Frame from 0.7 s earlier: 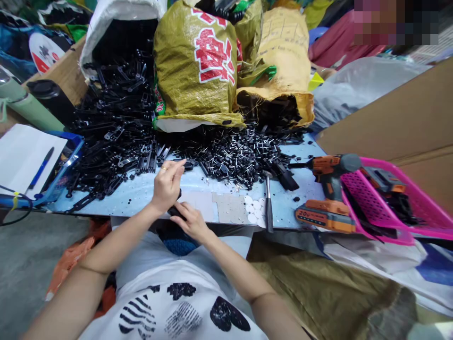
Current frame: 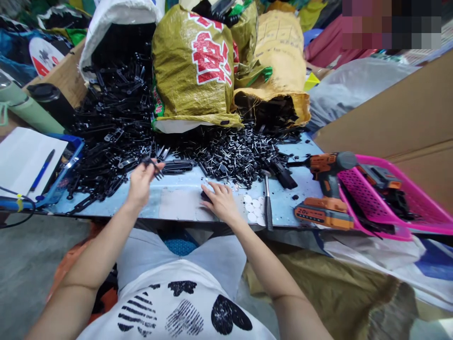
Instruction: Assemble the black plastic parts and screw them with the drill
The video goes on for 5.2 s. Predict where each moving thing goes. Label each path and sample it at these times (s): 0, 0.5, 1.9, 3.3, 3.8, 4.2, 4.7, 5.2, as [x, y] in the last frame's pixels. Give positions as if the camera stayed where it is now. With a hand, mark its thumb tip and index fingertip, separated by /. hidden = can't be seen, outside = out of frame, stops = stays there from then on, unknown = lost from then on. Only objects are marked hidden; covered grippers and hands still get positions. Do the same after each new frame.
black plastic channel housing: [211, 190] [223, 193] [201, 198] [193, 190] [210, 193] [212, 223] [225, 224] [233, 226]
flat black plastic strip: [151, 165] [187, 206] [187, 191] [187, 187] [190, 200] [187, 222] [199, 242] [209, 228]
left hand: [154, 165]/[158, 162] [180, 210]/[185, 198] [188, 195]/[190, 183] [184, 188]/[189, 176] [188, 197]/[187, 208] [169, 217]/[162, 224] [201, 244]/[193, 246] [209, 230]/[207, 226]
right hand: [198, 200]/[199, 186] [189, 213]/[189, 211] [194, 194]/[192, 179] [192, 196]/[195, 175] [207, 204]/[207, 181] [219, 225]/[220, 210] [207, 244]/[205, 225] [219, 233]/[225, 220]

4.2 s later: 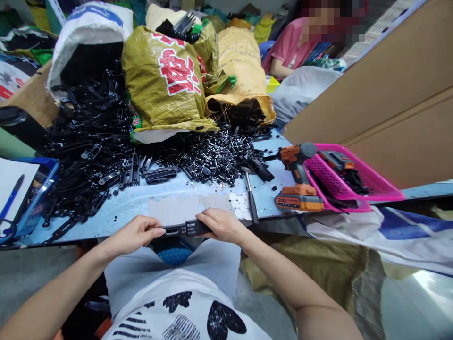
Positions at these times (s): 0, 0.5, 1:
black plastic channel housing: [199, 227] [207, 226] [216, 226]
flat black plastic strip: [174, 230] [186, 248] [197, 232]
left hand: [154, 228]/[149, 237] [188, 250]/[182, 254] [196, 234]/[195, 230]
right hand: [206, 227]/[206, 213] [193, 248]/[191, 230] [206, 235]/[210, 221]

